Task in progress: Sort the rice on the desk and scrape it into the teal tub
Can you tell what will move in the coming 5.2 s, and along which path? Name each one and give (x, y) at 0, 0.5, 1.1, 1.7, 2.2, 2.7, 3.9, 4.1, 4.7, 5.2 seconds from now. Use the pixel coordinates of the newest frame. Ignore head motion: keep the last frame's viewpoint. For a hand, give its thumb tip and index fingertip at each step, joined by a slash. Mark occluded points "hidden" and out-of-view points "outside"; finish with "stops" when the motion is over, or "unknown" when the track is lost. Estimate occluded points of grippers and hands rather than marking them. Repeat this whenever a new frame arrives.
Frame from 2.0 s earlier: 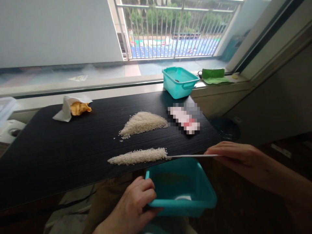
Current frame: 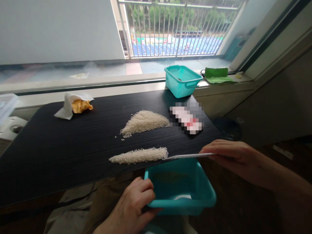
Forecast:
white slotted plastic scraper: (191, 156) (189, 142) (197, 155) (199, 155) (190, 142) (197, 157) (192, 151) (194, 156) (189, 154) (192, 150)
right hand: (211, 160)/(202, 160) (207, 144)/(199, 142) (216, 155)/(207, 153) (216, 154)/(208, 152) (205, 143)/(199, 141) (215, 156)/(206, 155) (208, 151)/(201, 149) (212, 155)/(204, 154) (206, 156)/(199, 155) (209, 151)/(201, 150)

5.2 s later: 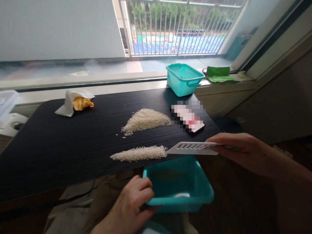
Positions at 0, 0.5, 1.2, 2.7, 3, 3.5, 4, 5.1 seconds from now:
white slotted plastic scraper: (193, 148) (193, 147) (198, 155) (189, 141) (189, 143) (193, 148) (189, 142) (185, 140)
teal plastic tub: (178, 184) (177, 184) (178, 185) (175, 183) (174, 183) (175, 183) (175, 183) (169, 185)
left hand: (154, 200)/(151, 208) (154, 200)/(151, 207) (154, 200)/(150, 207) (151, 199)/(149, 207) (150, 198)/(148, 207) (151, 199)/(149, 207) (150, 198)/(148, 206) (143, 201)/(143, 208)
right hand: (211, 149)/(202, 148) (211, 148)/(203, 146) (216, 153)/(208, 151) (206, 143)/(199, 141) (203, 143)/(197, 142) (211, 150)/(204, 149) (205, 144)/(199, 142) (199, 140)/(195, 139)

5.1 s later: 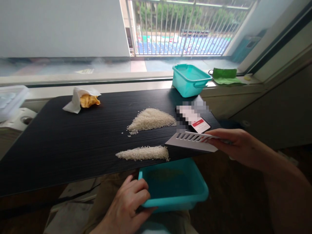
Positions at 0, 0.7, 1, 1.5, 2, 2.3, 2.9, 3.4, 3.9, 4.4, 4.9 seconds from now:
white slotted plastic scraper: (192, 141) (192, 151) (193, 156) (188, 156) (184, 152) (186, 154) (188, 151) (187, 153) (186, 157) (182, 155) (183, 155)
right hand: (207, 142)/(201, 141) (212, 151)/(204, 151) (213, 156)/(205, 156) (208, 155)/(199, 156) (202, 153)/(193, 153) (206, 154)/(197, 154) (207, 152)/(198, 151) (208, 154)/(199, 153) (205, 155)/(196, 156) (199, 153)/(190, 155) (201, 152)/(193, 153)

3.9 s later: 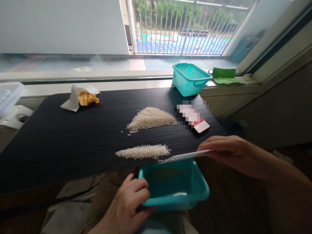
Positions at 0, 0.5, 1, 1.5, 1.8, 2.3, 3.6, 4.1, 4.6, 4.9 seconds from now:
white slotted plastic scraper: (187, 155) (183, 154) (183, 153) (181, 150) (177, 153) (178, 151) (188, 150) (185, 153) (173, 154) (177, 154)
right hand: (206, 154)/(197, 155) (200, 152)/(191, 153) (201, 151)/(193, 151) (201, 152)/(193, 152) (196, 151)/(188, 152) (198, 152)/(189, 153) (208, 151)/(201, 150) (203, 152)/(196, 152) (190, 150)/(183, 152) (196, 152)/(189, 152)

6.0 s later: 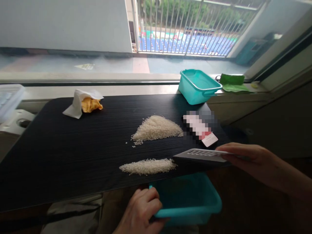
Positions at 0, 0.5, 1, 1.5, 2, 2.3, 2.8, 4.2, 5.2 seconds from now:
white slotted plastic scraper: (201, 155) (204, 161) (208, 171) (202, 158) (210, 176) (208, 166) (185, 116) (145, 115) (122, 120)
teal plastic tub: (184, 198) (178, 203) (182, 204) (181, 200) (181, 202) (180, 201) (182, 200) (166, 198) (161, 202)
large pile of white rice: (156, 129) (156, 129) (156, 129) (156, 129) (156, 129) (156, 129) (156, 129) (143, 130) (129, 135)
left hand: (161, 213)/(159, 216) (160, 217)/(157, 227) (162, 217)/(159, 228) (161, 215)/(159, 225) (159, 215)/(158, 224) (160, 216)/(157, 223) (161, 216)/(156, 219) (156, 214)/(148, 215) (150, 216)/(143, 218)
right hand: (224, 158)/(215, 155) (224, 168)/(213, 160) (230, 176)/(217, 168) (221, 164)/(210, 158) (235, 180)/(220, 173) (226, 166)/(213, 158) (191, 122)/(187, 122) (151, 126)/(150, 127) (130, 133)/(130, 132)

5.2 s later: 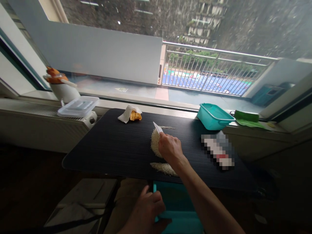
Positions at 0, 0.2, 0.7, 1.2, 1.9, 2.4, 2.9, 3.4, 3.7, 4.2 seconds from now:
white slotted plastic scraper: (158, 129) (156, 129) (179, 121) (156, 123) (141, 137) (166, 136) (207, 162) (219, 181) (222, 190) (219, 190)
teal plastic tub: (177, 209) (176, 209) (183, 204) (183, 204) (169, 200) (169, 203) (187, 204) (192, 207) (192, 211) (189, 209)
large pile of white rice: (156, 143) (154, 143) (160, 145) (159, 145) (157, 150) (156, 147) stops
left hand: (166, 221)/(161, 218) (165, 220)/(159, 217) (167, 225)/(159, 217) (167, 221)/(162, 214) (150, 210)/(148, 212) (151, 213)/(150, 216) (168, 211)/(166, 216) (176, 211)/(172, 216) (177, 213)/(172, 218) (175, 212)/(169, 217)
right hand: (162, 138)/(161, 139) (160, 139)/(159, 140) (180, 127)/(181, 126) (161, 132)/(161, 129) (152, 140)/(145, 139) (175, 137)/(170, 135) (224, 169)/(212, 163) (238, 190)/(224, 180) (245, 202)/(229, 188) (244, 200)/(227, 187)

